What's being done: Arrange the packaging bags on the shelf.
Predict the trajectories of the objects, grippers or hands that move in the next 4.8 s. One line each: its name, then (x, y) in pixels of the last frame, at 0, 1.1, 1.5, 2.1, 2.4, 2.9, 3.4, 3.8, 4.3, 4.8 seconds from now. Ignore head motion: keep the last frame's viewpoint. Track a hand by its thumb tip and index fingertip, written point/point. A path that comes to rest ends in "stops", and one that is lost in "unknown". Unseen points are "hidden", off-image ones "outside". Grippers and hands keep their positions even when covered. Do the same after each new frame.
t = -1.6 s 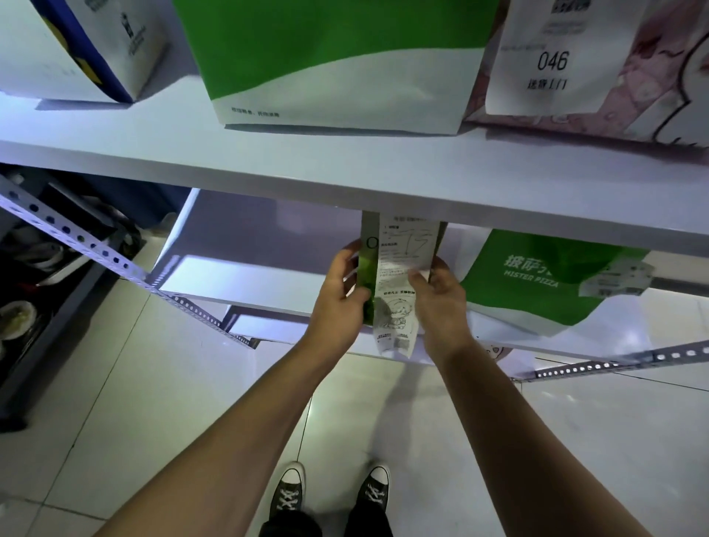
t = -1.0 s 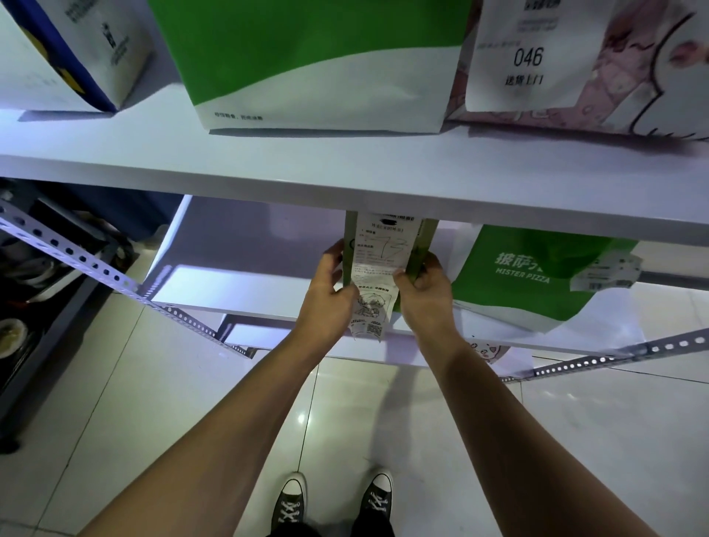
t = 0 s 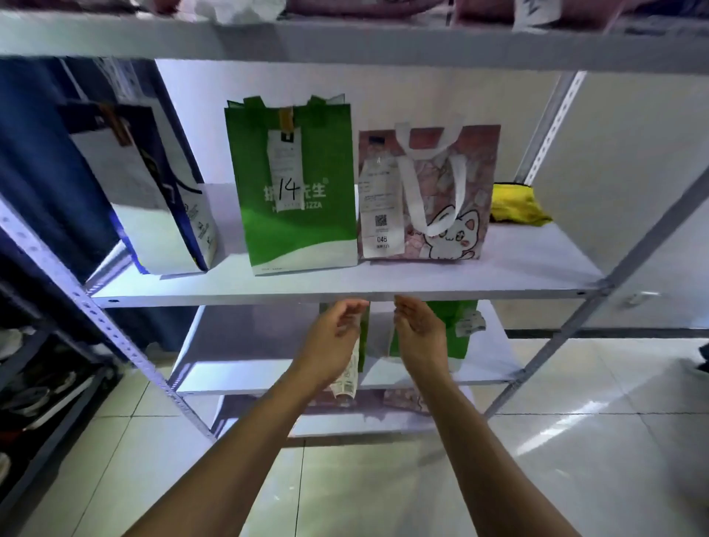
left hand: (354, 321)/(370, 306) outside outside outside outside outside outside outside outside outside
right hand: (398, 314)/(395, 294) outside outside outside outside outside outside outside outside outside

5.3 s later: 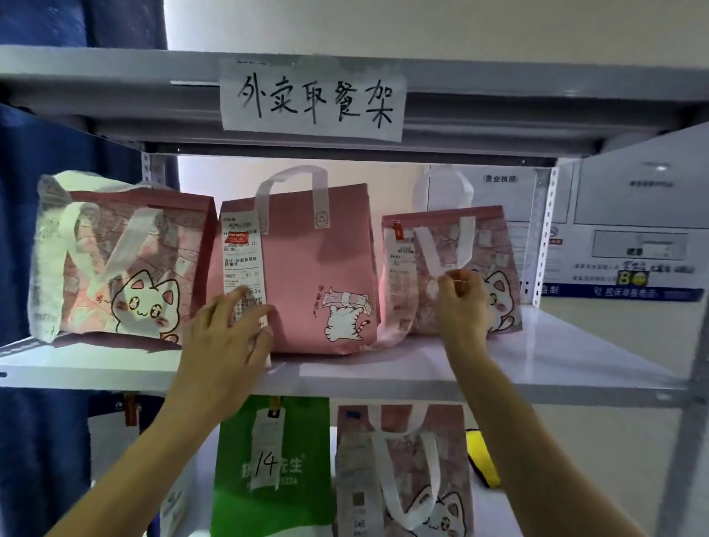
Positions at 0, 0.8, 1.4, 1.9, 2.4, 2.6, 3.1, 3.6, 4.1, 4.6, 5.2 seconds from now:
pink patterned cat bag marked 3: (449, 266) (470, 272) (573, 272) (491, 280) (495, 282) (491, 283) (490, 281) (482, 312) stops
plain pink bag marked 2: (297, 271) (301, 266) (301, 268) (294, 266) (309, 265) (308, 264) (309, 264) (311, 260) (312, 324) stops
left hand: (263, 330)/(266, 313) (332, 332)/(337, 290) (336, 328)/(337, 288) (314, 321)/(306, 281) (331, 317)/(332, 282) (309, 312)/(311, 275) (300, 311)/(282, 267) (309, 330)/(303, 292) (308, 407)/(310, 371) (250, 536)/(263, 494) outside/(223, 514)
right hand: (444, 276)/(446, 275) (529, 289)/(527, 282) (641, 296)/(635, 291) (559, 296)/(555, 290) (568, 295)/(565, 292) (567, 293)/(563, 290) (561, 293)/(559, 290) (565, 315)/(581, 304) (489, 394)/(484, 372) (357, 503)/(353, 484) outside/(330, 495)

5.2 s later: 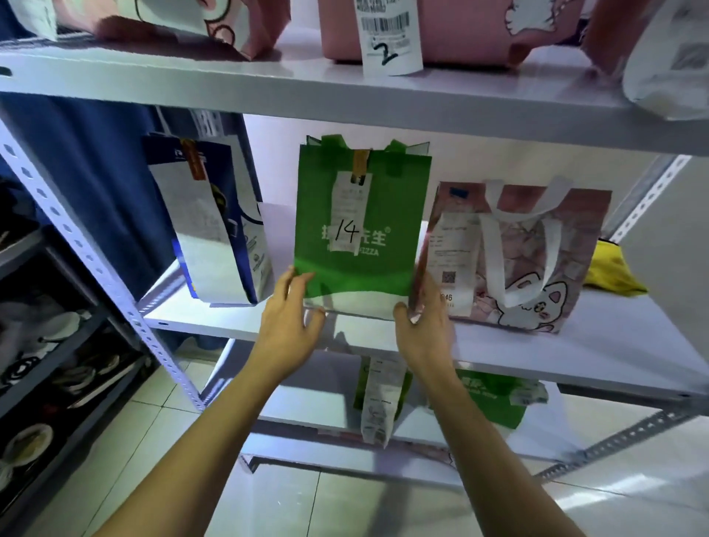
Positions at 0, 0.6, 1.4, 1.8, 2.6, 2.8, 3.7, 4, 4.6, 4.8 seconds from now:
green pizza bag marked 14: (360, 230) (354, 230) (348, 229) (348, 229) (348, 229) (348, 229) (372, 228) (389, 230) (384, 264) (384, 264)
pink patterned cat bag with 046 receipt: (513, 257) (513, 257) (513, 257) (505, 255) (546, 256) (554, 260) stops
left hand: (318, 308)/(314, 274) (307, 309)/(310, 287) (425, 331)/(425, 299) (454, 307)/(443, 282) (495, 314)/(477, 286) (446, 322)/(432, 298) (314, 310)/(314, 275) (325, 309)/(326, 273) (322, 384)/(333, 356) (329, 424)/(343, 396)
right hand: (399, 304)/(423, 270) (387, 307)/(402, 282) (515, 342)/(528, 323) (559, 312)/(586, 295) (603, 318)/(618, 300) (613, 332)/(628, 321) (406, 316)/(419, 281) (419, 319)/(438, 287) (433, 390)/(438, 364) (423, 420)/(427, 394)

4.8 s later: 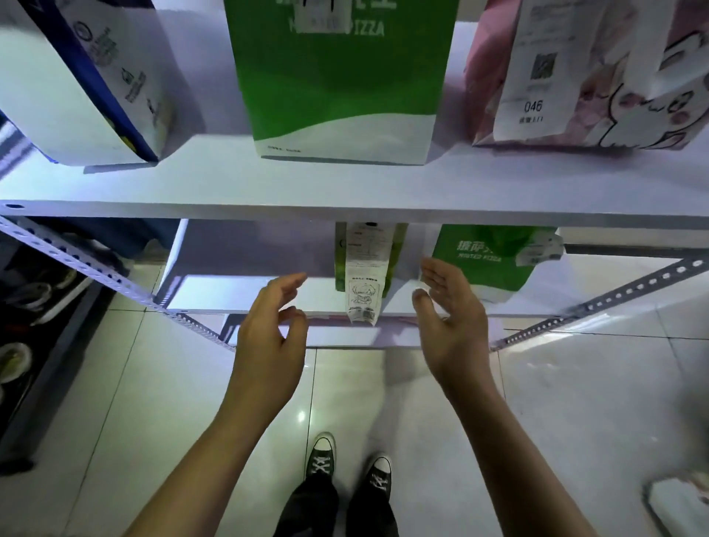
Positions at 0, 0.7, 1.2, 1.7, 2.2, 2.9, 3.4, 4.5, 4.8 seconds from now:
pink patterned cat bag with JB022 label: hidden hidden hidden (266, 313) (266, 313) (266, 313) (266, 313) (271, 297) (259, 304)
left hand: (293, 313)/(306, 277) (321, 357)/(335, 332) (306, 369)/(321, 344) (310, 385)/(325, 365) (306, 384)/(315, 366) (299, 362)/(305, 350) (285, 339)/(286, 326) (258, 345)/(259, 328) (288, 349)/(293, 333)
right hand: (416, 293)/(421, 262) (407, 349)/(408, 327) (388, 362)/(388, 337) (377, 369)/(376, 351) (348, 368)/(346, 354) (344, 351)/(339, 345) (321, 335)/(316, 328) (298, 317)/(295, 315) (316, 324)/(315, 321)

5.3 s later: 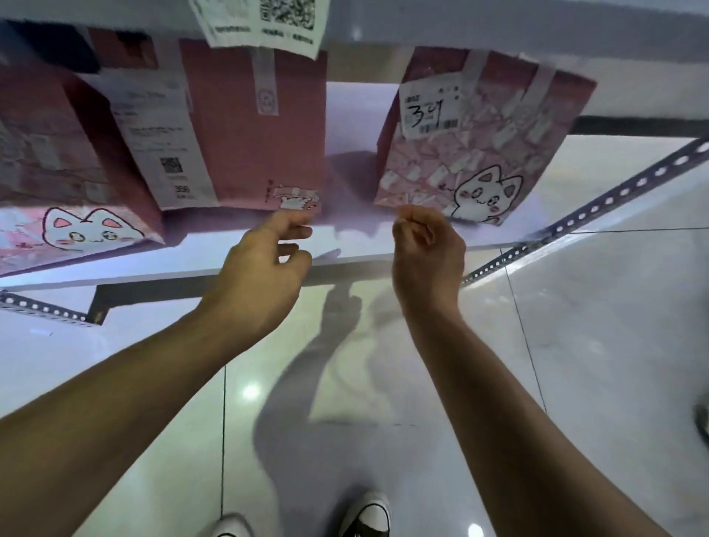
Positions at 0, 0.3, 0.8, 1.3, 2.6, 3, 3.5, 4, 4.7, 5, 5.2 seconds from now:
pink patterned cat bag marked 3-9: (479, 138) (479, 138) (483, 143) (514, 231) hidden hidden hidden hidden hidden hidden hidden
left hand: (304, 248)/(322, 213) (385, 201)/(399, 177) (409, 156)/(411, 139) (421, 215)/(439, 213) unknown
right hand: (413, 225)/(407, 210) (525, 213)/(523, 194) (545, 159)/(548, 149) (615, 220)/(609, 228) unknown

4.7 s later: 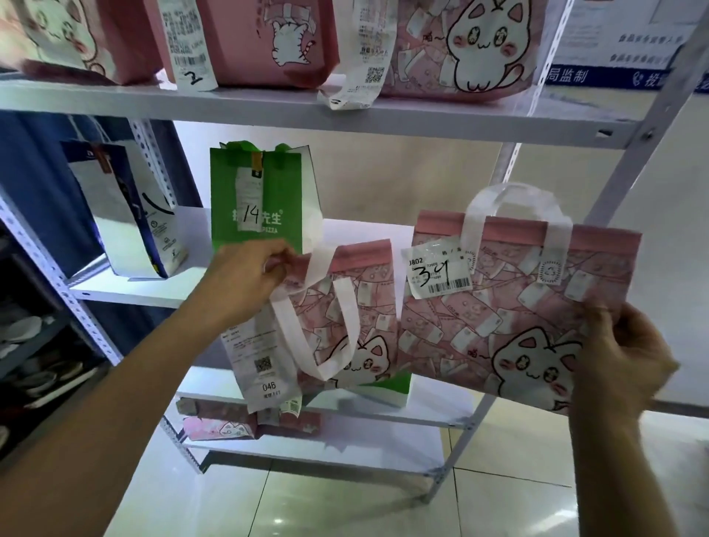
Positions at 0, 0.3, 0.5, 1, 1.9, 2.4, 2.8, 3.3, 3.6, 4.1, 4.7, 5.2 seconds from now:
pink patterned cat bag with 046 receipt: (327, 321) (292, 367) (301, 384) (303, 375) (312, 370) (306, 370) (296, 375) (238, 392) (197, 406) (195, 359) (220, 358) (219, 325)
pink patterned cat bag marked 3-9: (515, 310) (455, 270) (424, 248) (413, 233) (416, 230) (419, 227) (425, 229) (425, 229) (425, 229) hidden hidden hidden
left hand: (288, 269)/(301, 263) (251, 314)/(267, 309) (261, 333)/(278, 326) (268, 329)/(279, 323) (280, 328)/(291, 324) (274, 327)/(285, 322) (261, 336)/(269, 330) (177, 358)/(169, 335) (125, 402)/(135, 387) (135, 379)/(140, 350) (161, 394)/(163, 377) (171, 370)/(179, 353)
right hand: (603, 296)/(590, 294) (512, 252)/(502, 255) (476, 232)/(468, 237) (461, 213)/(457, 218) (424, 290)/(427, 279) (422, 287)/(423, 278) (331, 360)/(326, 364) (272, 376)/(264, 376) (230, 384)/(220, 383) (220, 348)/(218, 348) (236, 381)/(236, 375) (245, 360)/(244, 357)

